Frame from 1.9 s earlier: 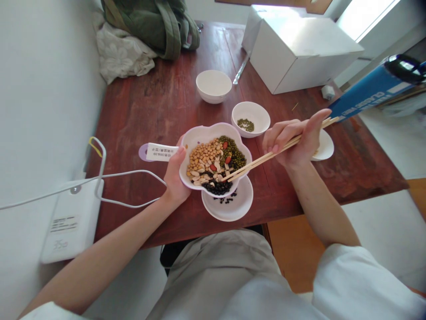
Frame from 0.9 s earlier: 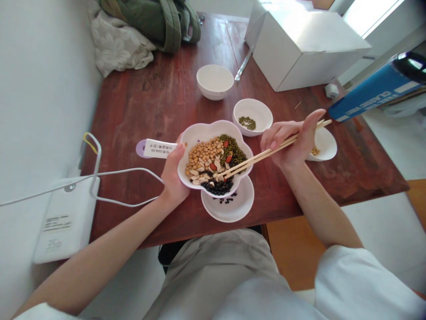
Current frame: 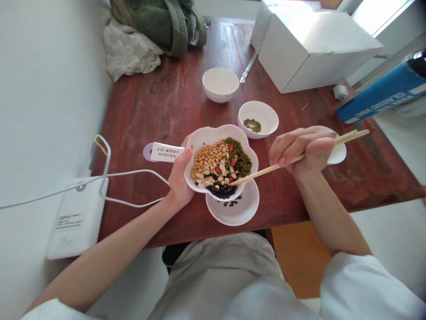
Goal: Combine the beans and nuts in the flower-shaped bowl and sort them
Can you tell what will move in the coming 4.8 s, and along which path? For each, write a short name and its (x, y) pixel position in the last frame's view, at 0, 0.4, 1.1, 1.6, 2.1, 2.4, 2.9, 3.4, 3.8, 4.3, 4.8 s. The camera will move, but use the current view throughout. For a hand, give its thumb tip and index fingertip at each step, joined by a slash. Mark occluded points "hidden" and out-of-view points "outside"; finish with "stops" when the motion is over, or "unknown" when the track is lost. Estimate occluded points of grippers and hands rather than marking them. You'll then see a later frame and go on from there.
pair of wooden chopsticks: (296, 159) (284, 158) (274, 157) (271, 158) (271, 160) (269, 161) (278, 156) (279, 158) (281, 156) (283, 158) (278, 156)
right hand: (325, 145)/(281, 169) (300, 150)/(268, 162) (309, 127)/(265, 161) (311, 125)/(269, 161) (308, 123)/(271, 161) (311, 120)/(271, 160) (308, 130)/(274, 160) (302, 138)/(278, 167) (310, 134)/(275, 163) (308, 142)/(273, 167) (308, 131)/(274, 164)

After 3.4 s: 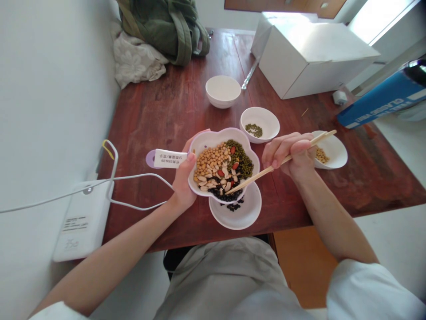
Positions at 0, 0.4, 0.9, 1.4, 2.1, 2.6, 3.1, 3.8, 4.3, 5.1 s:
right hand: (303, 143)/(280, 171) (310, 140)/(277, 167) (309, 147)/(275, 171) (309, 137)/(276, 168) (314, 134)/(278, 167) (309, 137)/(277, 167) (307, 139)/(274, 166) (308, 136)/(274, 167) (309, 137)/(278, 167) (313, 149)/(276, 171)

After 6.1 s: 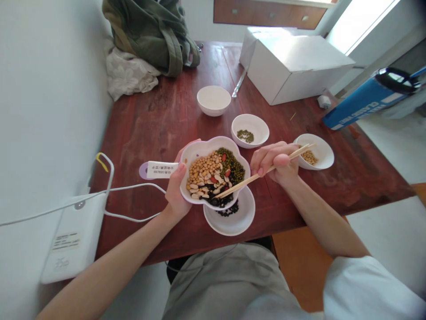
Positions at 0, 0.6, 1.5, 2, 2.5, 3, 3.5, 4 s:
right hand: (282, 163)/(260, 178) (281, 155)/(259, 176) (280, 150)/(261, 173) (282, 150)/(261, 174) (283, 144)/(261, 173) (294, 142)/(267, 172) (298, 144)/(268, 170) (289, 151)/(265, 179)

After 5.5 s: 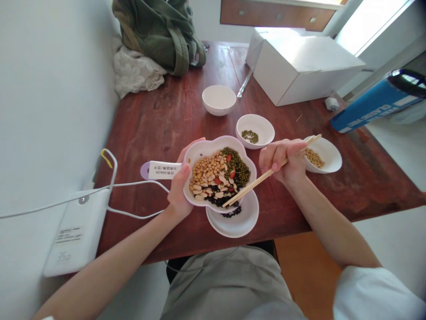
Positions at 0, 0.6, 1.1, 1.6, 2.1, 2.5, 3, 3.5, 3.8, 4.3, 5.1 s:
pair of wooden chopsticks: (272, 171) (279, 173) (277, 173) (283, 172) (281, 170) (279, 172) (279, 173) (277, 171) (280, 170) (285, 170) (276, 168)
right hand: (304, 141)/(275, 173) (301, 161)/(272, 184) (311, 152)/(275, 180) (302, 164)/(272, 183) (304, 157)/(276, 184) (310, 150)/(275, 180) (311, 147)/(278, 178) (304, 151)/(277, 179) (304, 156)/(275, 181) (304, 157)/(274, 180) (309, 143)/(272, 172)

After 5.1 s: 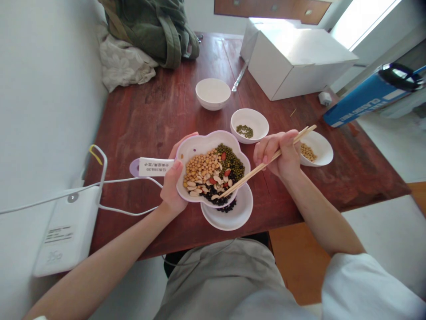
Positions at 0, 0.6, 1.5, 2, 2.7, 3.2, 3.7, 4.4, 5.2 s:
right hand: (300, 135)/(265, 165) (313, 132)/(271, 165) (291, 147)/(267, 175) (295, 141)/(266, 169) (300, 142)/(268, 168) (292, 143)/(264, 171) (290, 144)/(261, 170) (287, 146)/(260, 172) (288, 141)/(260, 173)

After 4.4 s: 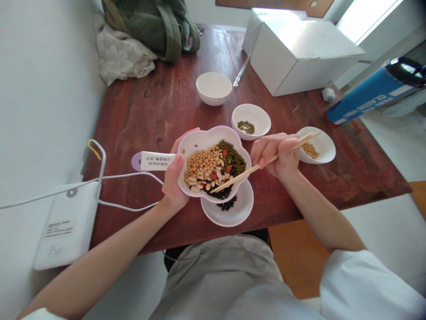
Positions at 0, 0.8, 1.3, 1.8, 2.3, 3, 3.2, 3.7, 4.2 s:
pair of wooden chopsticks: (265, 162) (263, 162) (262, 162) (271, 157) (273, 162) (264, 162) (261, 160) (256, 164) (270, 160)
left hand: (181, 153)/(196, 144) (179, 151)/(196, 142) (177, 151)/(194, 140) (177, 151)/(193, 140) (177, 152)/(194, 142) (176, 154)/(193, 136) (175, 154)/(192, 134) (177, 155)/(189, 133) (176, 156)/(188, 133)
right hand: (290, 141)/(261, 168) (291, 136)/(261, 169) (290, 137)/(261, 168) (324, 129)/(273, 160) (297, 150)/(268, 174) (292, 151)/(259, 172) (289, 141)/(257, 168) (286, 131)/(260, 164) (307, 153)/(266, 172)

